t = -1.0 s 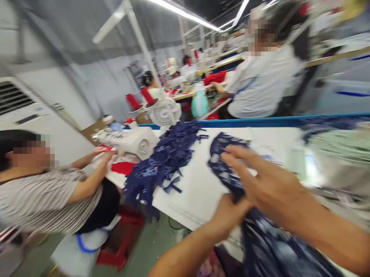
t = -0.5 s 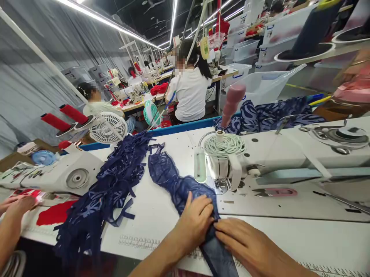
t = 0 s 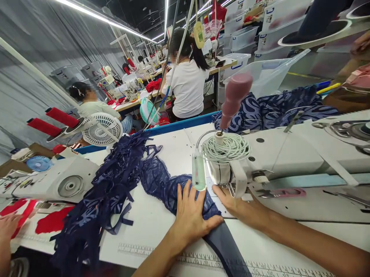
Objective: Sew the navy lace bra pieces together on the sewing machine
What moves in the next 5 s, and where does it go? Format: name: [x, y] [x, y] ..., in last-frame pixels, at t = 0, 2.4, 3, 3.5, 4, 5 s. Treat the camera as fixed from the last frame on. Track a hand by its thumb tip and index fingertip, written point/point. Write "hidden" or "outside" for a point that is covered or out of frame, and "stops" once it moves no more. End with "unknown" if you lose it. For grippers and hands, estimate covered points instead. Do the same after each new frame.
navy lace bra: [185, 196] [194, 179] [180, 196] [142, 257] [246, 265] [233, 244]
left hand: [222, 220]/[207, 186] [213, 196]/[217, 190] [167, 195]/[161, 198] [158, 274]/[161, 243] [196, 246]/[196, 239] [187, 231]/[177, 218]
right hand: [218, 199]/[215, 196] [232, 213]/[221, 210] [230, 222]/[219, 219] [222, 271]/[202, 246] [275, 255]/[293, 258] unknown

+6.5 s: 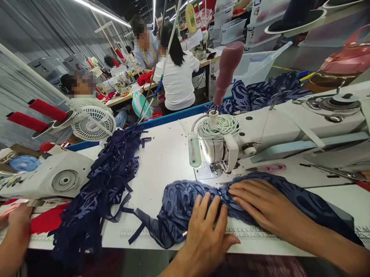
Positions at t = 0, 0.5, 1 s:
left hand: [240, 241]/[227, 207] [262, 270]/[236, 212] [258, 264]/[236, 212]
right hand: [236, 198]/[228, 195] [215, 185]/[223, 185] [234, 187]/[229, 188]

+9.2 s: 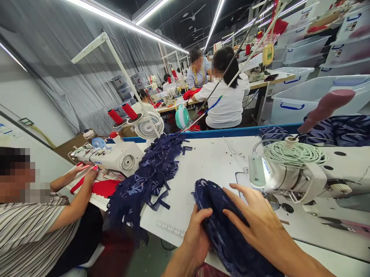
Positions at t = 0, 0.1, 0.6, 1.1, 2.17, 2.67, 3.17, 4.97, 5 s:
stack of navy lace cup pieces: [225, 227] [224, 227] [235, 219] [236, 234] [191, 143] [204, 152] stops
left hand: [211, 210]/[208, 198] [210, 210]/[209, 199] [205, 209]/[206, 200] [210, 208]/[210, 202] [194, 151]/[191, 139] [214, 167]/[213, 158] [205, 154]/[203, 150] [245, 205]/[255, 207] [244, 203]/[253, 205]
right hand: [228, 207]/[224, 190] [226, 208]/[220, 192] [217, 245]/[206, 219] [237, 203]/[227, 200] [255, 219]/[249, 215] unknown

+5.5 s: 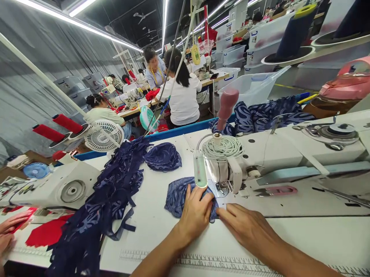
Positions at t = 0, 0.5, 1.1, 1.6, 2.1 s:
single navy lace cup piece: [186, 198] [189, 197] [190, 184] [192, 185] [193, 187]
left hand: [207, 201]/[214, 198] [211, 209]/[218, 202] [213, 195]/[219, 190] [209, 198]/[222, 202] [205, 200]/[220, 204]

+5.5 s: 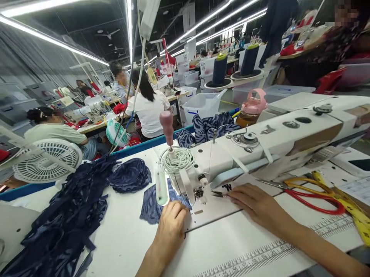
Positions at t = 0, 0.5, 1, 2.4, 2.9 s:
pink thread snips: [228, 196] hidden hidden [250, 181] [250, 181]
left hand: [177, 215]/[190, 213] [177, 216]/[191, 214] [177, 216]/[190, 210] [184, 228]/[186, 234] [194, 238]/[195, 252]
right hand: [238, 200]/[228, 197] [237, 183]/[228, 186] [226, 188]/[226, 193] [199, 228]/[206, 236] [216, 236]/[221, 246]

